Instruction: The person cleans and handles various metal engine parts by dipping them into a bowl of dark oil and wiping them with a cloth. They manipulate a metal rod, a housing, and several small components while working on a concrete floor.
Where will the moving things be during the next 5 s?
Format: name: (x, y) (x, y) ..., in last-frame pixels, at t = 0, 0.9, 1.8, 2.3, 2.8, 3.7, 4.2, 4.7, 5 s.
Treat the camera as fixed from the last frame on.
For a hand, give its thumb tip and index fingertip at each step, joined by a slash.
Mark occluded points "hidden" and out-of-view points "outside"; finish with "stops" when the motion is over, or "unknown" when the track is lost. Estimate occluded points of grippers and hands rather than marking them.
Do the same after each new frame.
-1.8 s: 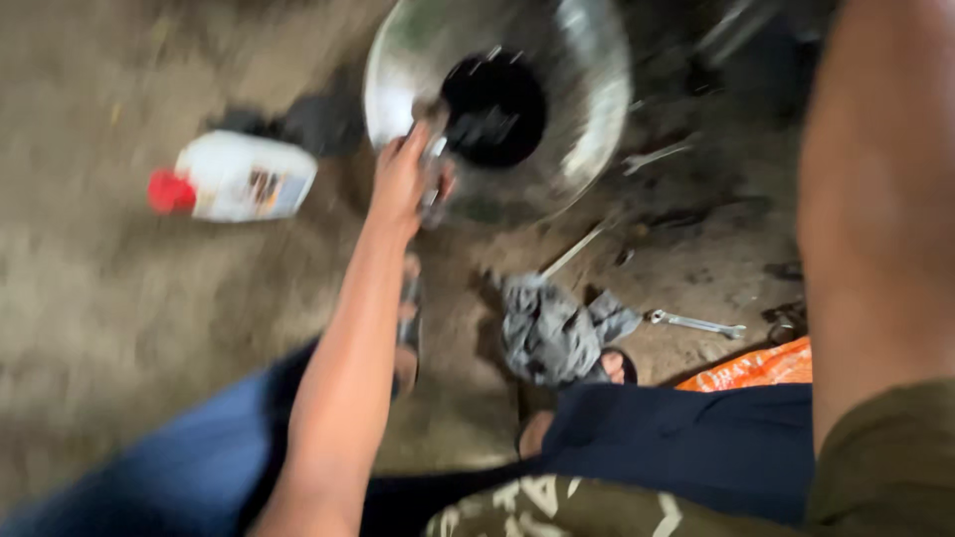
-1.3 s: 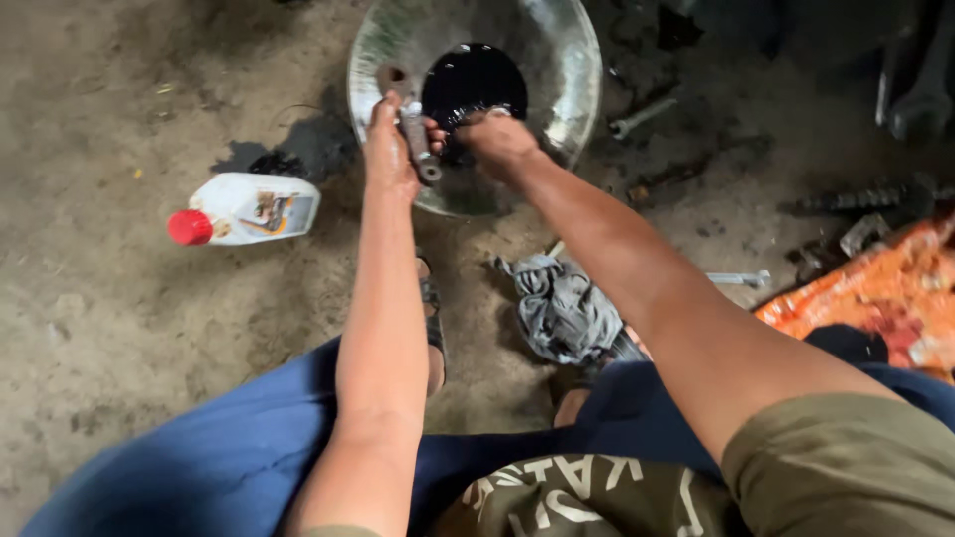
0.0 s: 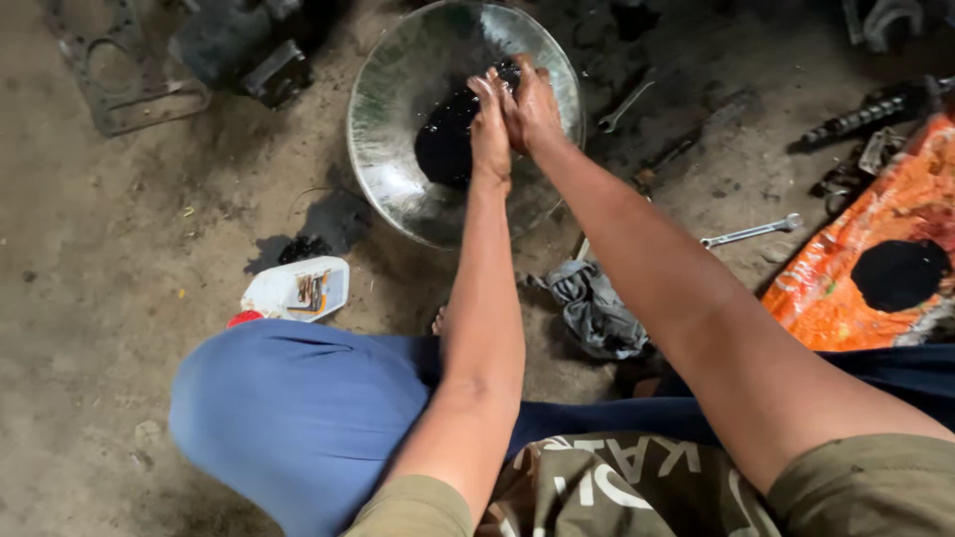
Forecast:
metal lever arm with splined ring end: (500, 98) (458, 112) (405, 114) (440, 67) (558, 50) (591, 84) (578, 98) (578, 104) (561, 116)
flat steel scraper blade with rusty tip: (694, 137) (694, 137) (694, 137) (617, 123) (683, 130) (838, 11) (823, 21) (835, 18) (828, 23)
small oil-soaked black rag: (510, 78) (477, 83) (504, 114) (463, 135) stops
left hand: (475, 84)/(496, 78) (448, 99)/(447, 88) (423, 83)/(410, 84) (462, 69)/(433, 10) outside/(578, 12) (581, 12)/(607, 25) (579, 31)/(579, 34) (578, 41)/(565, 46) (577, 65)/(557, 58)
right hand: (489, 81)/(511, 57) (480, 60)/(469, 53) (502, 126)/(507, 108) (630, 141)/(640, 147) (655, 139)/(647, 140) (646, 76)/(680, 87) (632, 93)/(661, 100) (636, 95)/(658, 103) (620, 100)/(647, 107)

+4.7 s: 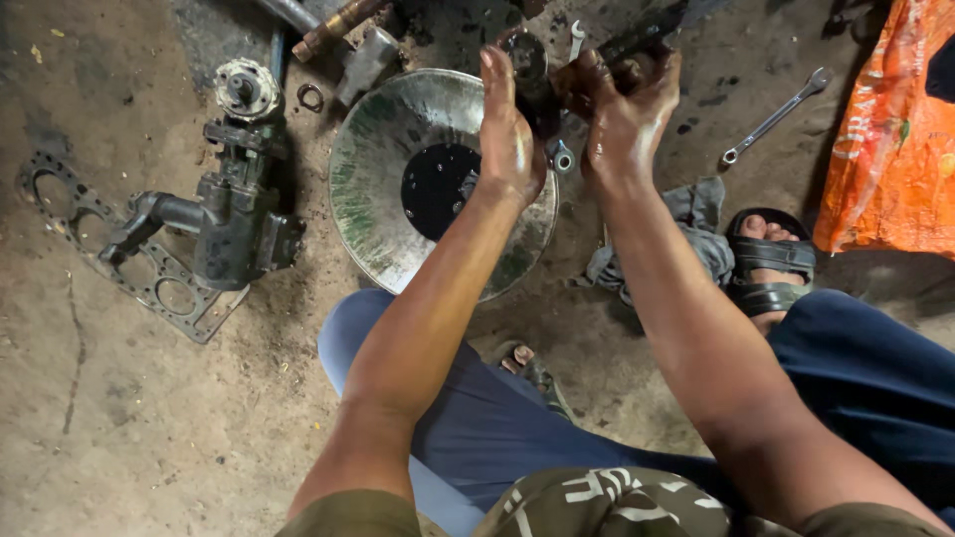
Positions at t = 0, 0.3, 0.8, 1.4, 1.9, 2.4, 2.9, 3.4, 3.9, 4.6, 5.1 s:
metal lever arm with splined ring end: (540, 101) (539, 112) (549, 114) (551, 117) (547, 128) (559, 121) (560, 126) stops
flat steel scraper blade with rusty tip: (630, 40) (633, 45) (692, 25) (739, 24) (744, 29) (769, 29) (754, 57) (757, 61) (762, 77) (753, 80) (761, 88)
left hand: (486, 66)/(494, 49) (512, 68)/(501, 54) (515, 66)/(506, 56) (521, 60)/(518, 46) (574, 114)/(528, 51) (587, 111)/(554, 41) (592, 121)/(550, 39) (591, 117)/(554, 42) (591, 123)/(558, 44) (579, 134)/(550, 43) (590, 127)/(560, 38)
right hand: (588, 56)/(623, 37) (577, 70)/(614, 49) (593, 63)/(612, 61) (597, 74)/(607, 76) (608, 74)/(627, 72) (620, 73)/(634, 74) (612, 86)/(637, 93) (609, 88)/(627, 98) (618, 92)/(625, 98) (604, 100)/(613, 108) (604, 94)/(604, 101)

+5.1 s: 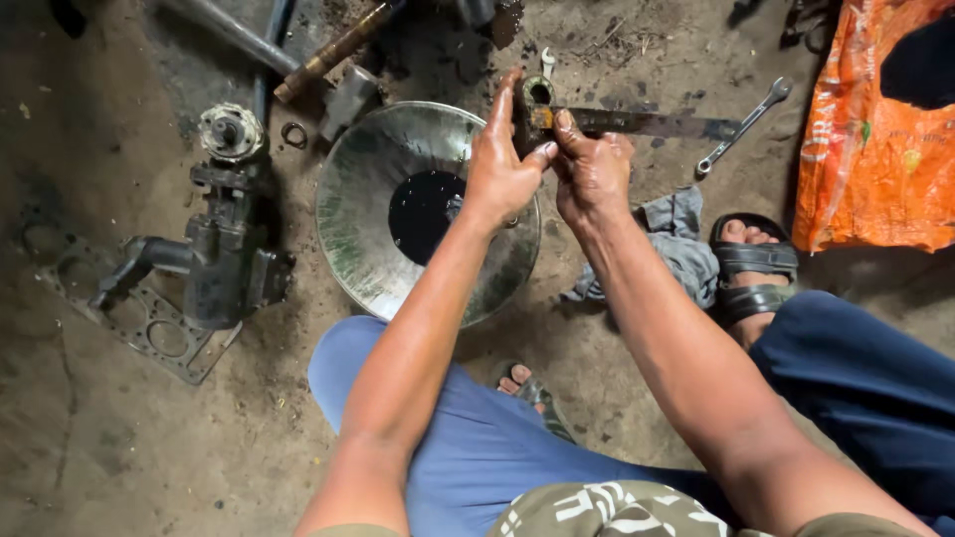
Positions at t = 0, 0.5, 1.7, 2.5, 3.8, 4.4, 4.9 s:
flat steel scraper blade with rusty tip: (639, 124) (657, 114) (642, 132) (649, 125) (641, 95) (653, 91) (607, 111)
left hand: (556, 139)/(514, 58) (558, 139)/(513, 57) (553, 138)/(509, 80) (557, 138)/(514, 73) (554, 154)/(510, 60) (552, 134)/(515, 64) (551, 149)/(521, 86)
right hand: (565, 106)/(566, 113) (578, 98)/(580, 102) (581, 109)/(576, 113) (577, 107)/(576, 111) (572, 111)/(584, 117) (577, 109)/(583, 119) (577, 120)/(578, 129)

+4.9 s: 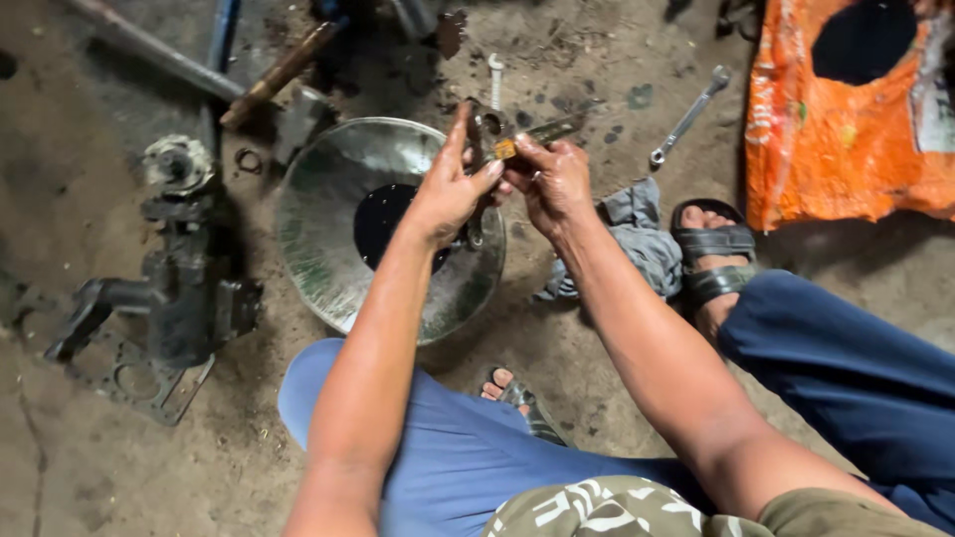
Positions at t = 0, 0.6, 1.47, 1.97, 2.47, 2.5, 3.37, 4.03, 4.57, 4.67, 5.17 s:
metal lever arm with splined ring end: (480, 170) (426, 163) (421, 173) (393, 171) (383, 153) (409, 136) (533, 163) outside outside stops
flat steel scraper blade with rusty tip: (549, 130) (655, 135) (697, 72) (535, 27) outside outside outside outside outside outside outside
left hand: (499, 169)/(466, 111) (426, 126)/(418, 121) (427, 137)/(421, 123) (389, 140)/(367, 117) (408, 146)/(352, 113) (438, 132)/(379, 99) (532, 142)/(528, 140) outside outside outside outside
right hand: (522, 140)/(524, 148) (605, 170)/(602, 172) (663, 72)/(671, 75) outside unknown

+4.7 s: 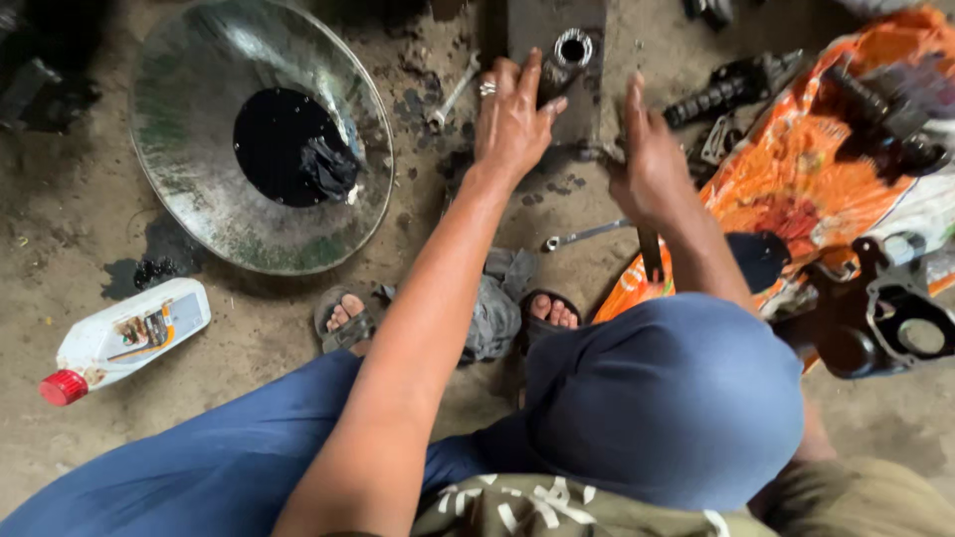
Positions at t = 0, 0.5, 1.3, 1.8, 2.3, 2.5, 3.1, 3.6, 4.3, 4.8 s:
metal lever arm with splined ring end: (546, 90) (541, 89) (540, 91) (552, 98) (545, 98) (547, 91) (550, 108) (549, 112) (550, 96) (541, 100)
flat steel scraper blade with rusty tip: (639, 209) (617, 165) (597, 142) (637, 148) (598, 143) (608, 144) (609, 155) (598, 150) (603, 135) (605, 158)
left hand: (562, 104)/(532, 48) (539, 111)/(515, 49) (549, 107)/(511, 56) (551, 118)/(519, 65) (547, 121)/(515, 59) (539, 129)/(513, 59) (539, 133)/(517, 70) (536, 126)/(516, 70) (546, 119)/(517, 63) (541, 133)/(513, 76)
right hand: (605, 160)/(638, 75) (565, 119)/(571, 80) (564, 101)/(556, 78) (581, 112)/(576, 88) (563, 111)/(557, 94) (569, 106)/(560, 93) (563, 114)/(556, 95) (557, 117)/(556, 108) (554, 95)/(552, 87) (570, 113)/(572, 97)

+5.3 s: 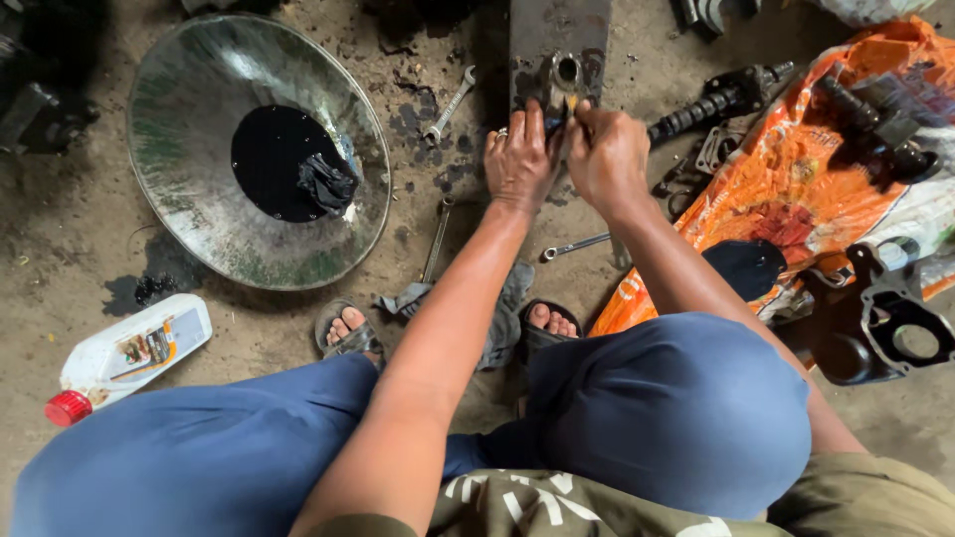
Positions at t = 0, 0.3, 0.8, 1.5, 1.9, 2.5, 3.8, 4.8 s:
flat steel scraper blade with rusty tip: (597, 183) (596, 186) (596, 180) (597, 190) (596, 185) (598, 194) (610, 163) (590, 146)
left hand: (559, 131)/(528, 100) (556, 128)/(523, 99) (553, 132)/(525, 103) (541, 134)/(521, 97) (546, 135)/(519, 98) (536, 141)/(517, 84) (552, 154)/(518, 106) (526, 151)/(515, 105)
right hand: (573, 120)/(576, 116) (575, 115)/(581, 117) (573, 123)/(577, 119) (555, 143)/(555, 112) (556, 147)/(558, 117) (554, 151)/(557, 116) (562, 110)/(568, 93) (545, 114)/(547, 105)

